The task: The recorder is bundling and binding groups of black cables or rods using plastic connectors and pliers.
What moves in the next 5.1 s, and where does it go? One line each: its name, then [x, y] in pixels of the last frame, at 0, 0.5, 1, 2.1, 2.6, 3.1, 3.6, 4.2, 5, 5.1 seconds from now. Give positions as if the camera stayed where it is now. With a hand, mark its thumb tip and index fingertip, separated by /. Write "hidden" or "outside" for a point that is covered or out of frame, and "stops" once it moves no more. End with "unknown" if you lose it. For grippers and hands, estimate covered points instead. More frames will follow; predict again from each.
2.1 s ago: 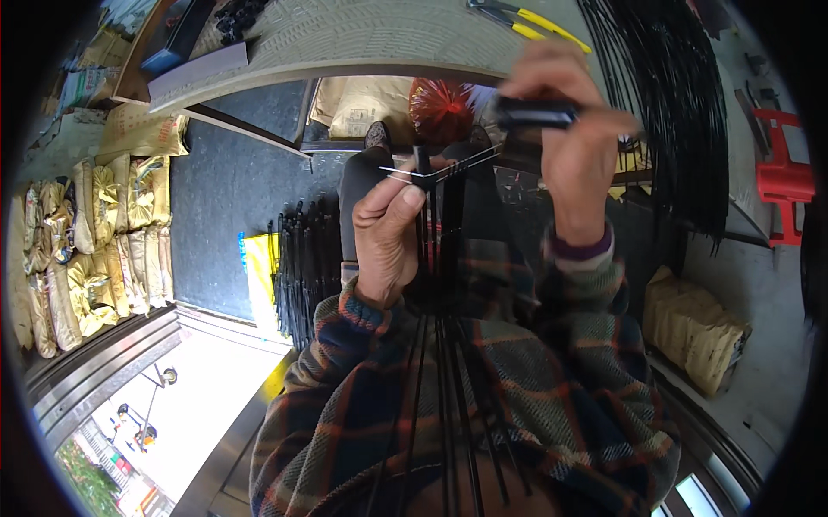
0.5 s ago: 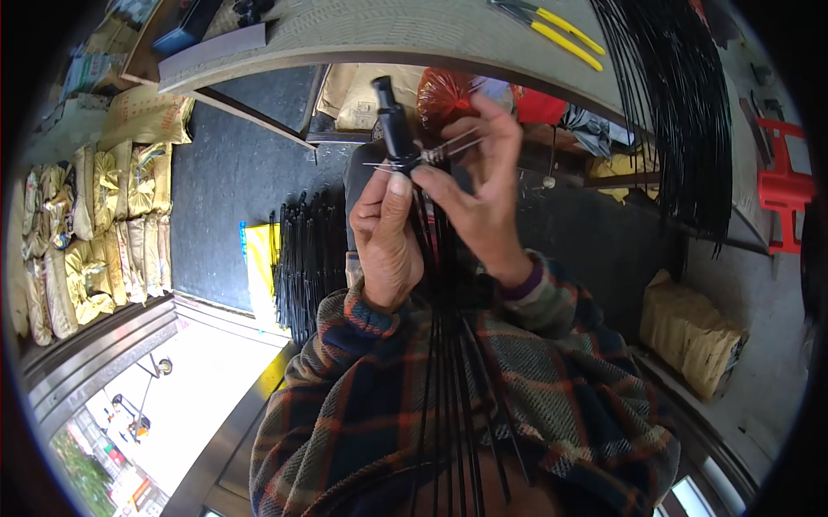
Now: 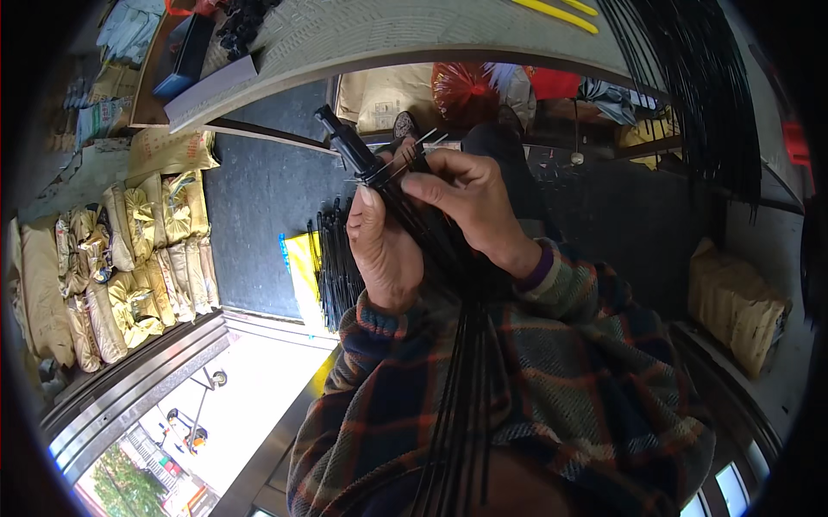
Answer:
bundle of black rods threaded with wire: [453, 265] [463, 265] [410, 164] [325, 261] [330, 277] [346, 267] [348, 270] [356, 271] [350, 280] [346, 290]
black plastic tube connector: [349, 145] [365, 146] [413, 67] [308, 213] [305, 235] [298, 242] [310, 248] [313, 244] [314, 266] [319, 280]
left hand: [365, 190]/[390, 154] [371, 195]/[398, 148] [371, 251]/[360, 147] [341, 240]/[327, 247] [341, 265]/[317, 242] [328, 261]/[320, 234] [334, 266]/[331, 230] [330, 260]/[332, 229] [337, 292]/[354, 243] [337, 301]/[357, 255]
right hand: [411, 185]/[412, 187] [413, 193]/[405, 192] [432, 132]/[416, 121] [365, 238]/[359, 224] [357, 249]/[352, 237] [361, 255]/[362, 245] [364, 259]/[367, 245] [371, 256]/[376, 241] [373, 269]/[376, 247] [368, 274]/[366, 234]

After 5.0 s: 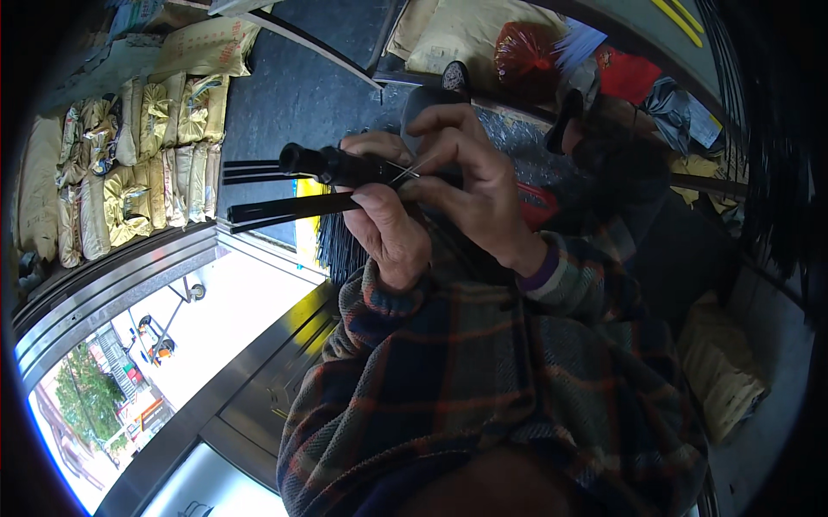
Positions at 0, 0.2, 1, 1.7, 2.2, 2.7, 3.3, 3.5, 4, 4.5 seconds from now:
bundle of black rods threaded with wire: [375, 194] [367, 206] [415, 161] [471, 206] [483, 220] [458, 183] [461, 268] [453, 285] [466, 275] [468, 269]
black plastic tube connector: [334, 165] [335, 185] [401, 127] [498, 188] [512, 208] [482, 168] [498, 267] [488, 309] [476, 316] [485, 305]
yellow-handled pliers: [673, 16] [673, 16] [673, 16] [596, 179] [616, 190] [595, 188] [587, 265] [580, 306] [595, 289] [606, 276]
left hand: [360, 199]/[393, 151] [356, 212]/[393, 165] [462, 139]/[442, 104] [507, 206]/[513, 175] [515, 223]/[531, 182] [506, 185]/[499, 160] [508, 245]/[536, 176] [501, 315]/[552, 266] [499, 333]/[548, 246] [512, 317]/[556, 248]
right hand: [405, 191]/[418, 163] [399, 193]/[408, 147] [631, 7]/outside [633, 171]/[618, 144] [660, 154]/[651, 142] [611, 165]/[612, 154] [620, 290]/[615, 246] [619, 349]/[583, 285] [610, 353]/[575, 312] [627, 313]/[591, 316]

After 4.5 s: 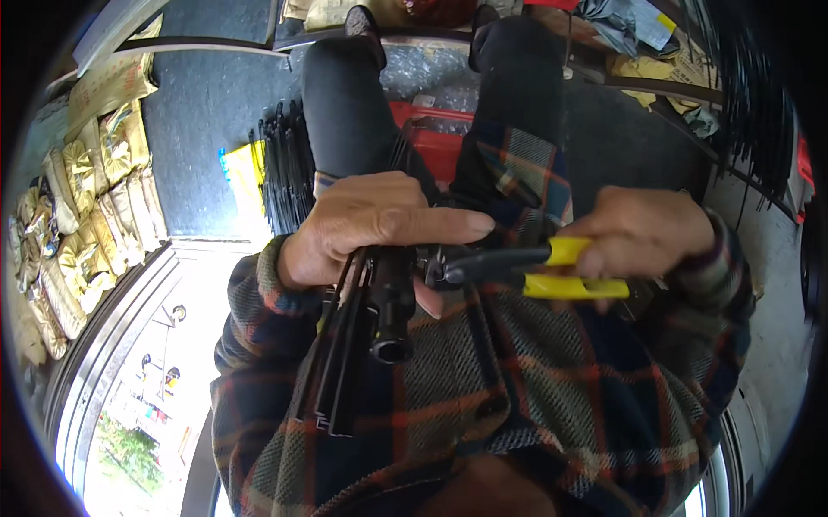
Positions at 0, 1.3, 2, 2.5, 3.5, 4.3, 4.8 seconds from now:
bundle of black rods threaded with wire: [362, 271] [284, 190] [258, 189] [248, 204] [269, 173] [234, 180] [246, 218]
black plastic tube connector: [392, 308] [276, 160] [241, 168] [233, 179] [262, 142] [222, 155] [241, 222]
yellow-handled pliers: [528, 268] [436, 110] [414, 115] [312, 56] [315, 35] [393, 67] [423, 194]
left hand: [435, 306]/[465, 223] [404, 174]/[323, 46] [324, 147]/[230, 49] [328, 154]/[201, 63] [335, 145]/[325, 77] [305, 147]/[225, 48] [334, 215]/[296, 84]
right hand: [578, 283]/[540, 276] [493, 118]/[460, 93] [467, 98]/[431, 67] [316, 183]/[300, 101] [312, 123]/[333, 89] [382, 79]/[340, 33] [459, 232]/[450, 156]

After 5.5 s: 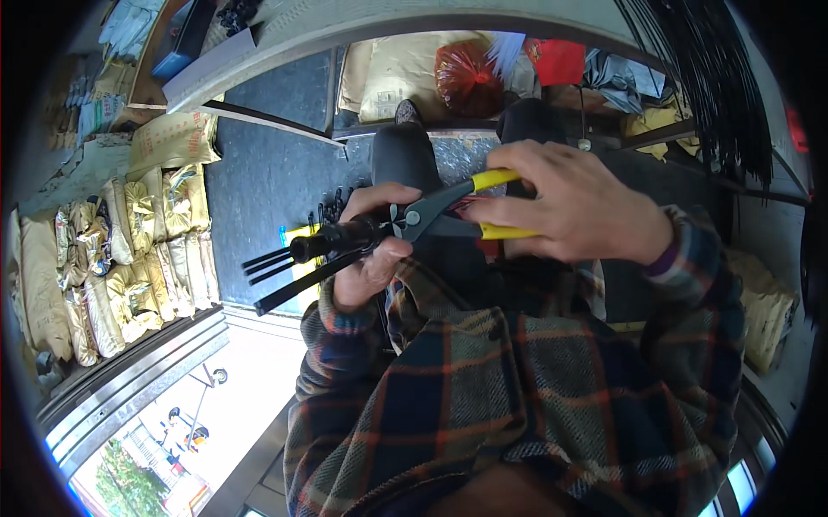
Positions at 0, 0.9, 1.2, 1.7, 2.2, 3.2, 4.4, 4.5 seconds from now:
bundle of black rods threaded with wire: [349, 252] [340, 212] [327, 182] [318, 216] [326, 194] [345, 158] [325, 261] [325, 265]
black plastic tube connector: [333, 240] [356, 178] [343, 141] [311, 181] [311, 161] [351, 139] [340, 219] [347, 226]
yellow-handled pliers: [463, 211] [483, 188] [442, 230] [453, 173] [448, 186] outside [453, 120] [473, 132]
left hand: [409, 261]/[401, 192] [318, 226]/[409, 168] [301, 185]/[400, 162] [297, 215]/[374, 168] [304, 188]/[355, 135] [344, 147]/[375, 128] [337, 267]/[387, 198] [331, 269]/[382, 199]
right hand: [511, 229]/[480, 185] [533, 231]/[524, 203] [479, 253]/[459, 265] [493, 201]/[453, 149] [452, 207]/[444, 167] outside [390, 239]/[386, 215] [390, 241]/[384, 218]

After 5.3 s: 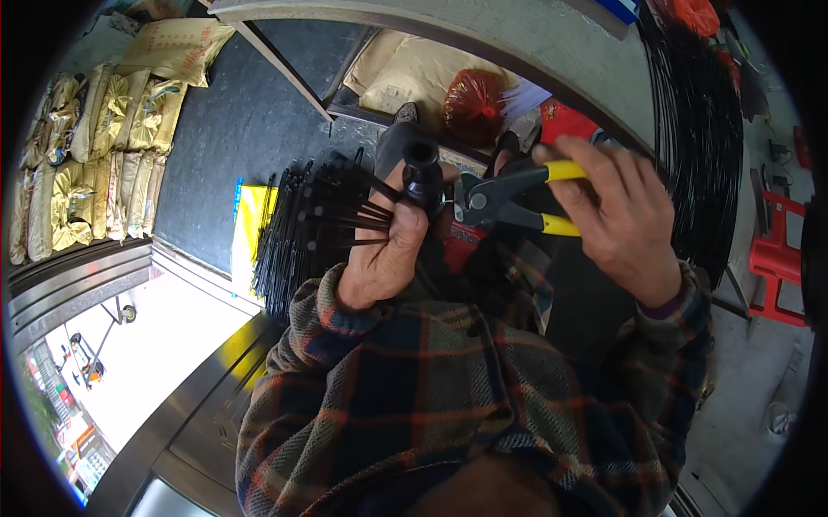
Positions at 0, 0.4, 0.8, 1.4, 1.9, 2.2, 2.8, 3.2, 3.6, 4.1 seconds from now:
bundle of black rods threaded with wire: [386, 213] [375, 203] [352, 217] [360, 246] [315, 227] [306, 257] [325, 261] [340, 268] [345, 262] [343, 220]
black plastic tube connector: [422, 174] [400, 160] [362, 178] [369, 221] [305, 209] [301, 253] [323, 256] [339, 263] [362, 245] [362, 200]
yellow-handled pliers: [528, 198] [521, 175] [478, 188] [498, 217] [452, 195] [434, 219] [444, 222] [458, 218] [470, 228] [489, 207]
left hand: [416, 204]/[446, 168] [390, 197]/[440, 157] [366, 210]/[415, 165] [385, 263]/[413, 206] [361, 270]/[368, 182] [384, 310]/[357, 219] [397, 295]/[373, 227] [414, 285]/[387, 228] [371, 278]/[391, 204] [342, 228]/[408, 196]
right hand: [570, 186]/[557, 162] [567, 158]/[565, 134] [530, 186]/[509, 161] [545, 241]/[531, 224] [495, 198]/[484, 182] [457, 207]/[453, 191] [472, 212]/[467, 198] [489, 200]/[472, 188] [501, 227]/[484, 208] [523, 239]/[517, 215]

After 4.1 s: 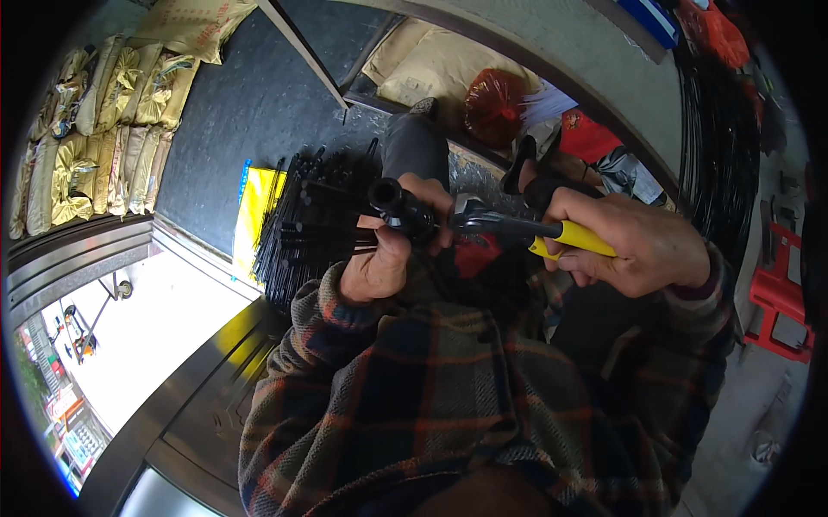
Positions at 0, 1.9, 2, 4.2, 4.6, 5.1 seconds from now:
bundle of black rods threaded with wire: [378, 230] [524, 215] [525, 217] [535, 61] [586, 109] [603, 134]
yellow-handled pliers: [530, 230] hidden hidden [591, 57] stops
short round black plastic connector: hidden hidden hidden [557, 15] [610, 83] [622, 98]
left hand: [381, 242]/[447, 207] [550, 245]/[561, 196] [547, 244]/[559, 197] [562, 76]/[552, 39] [611, 124]/[604, 90] [603, 130]/[600, 88]
right hand: [561, 268]/[557, 241] [479, 224]/[486, 193] [478, 226]/[484, 193] [590, 47]/outside [624, 104]/[635, 83] [626, 128]/[656, 105]

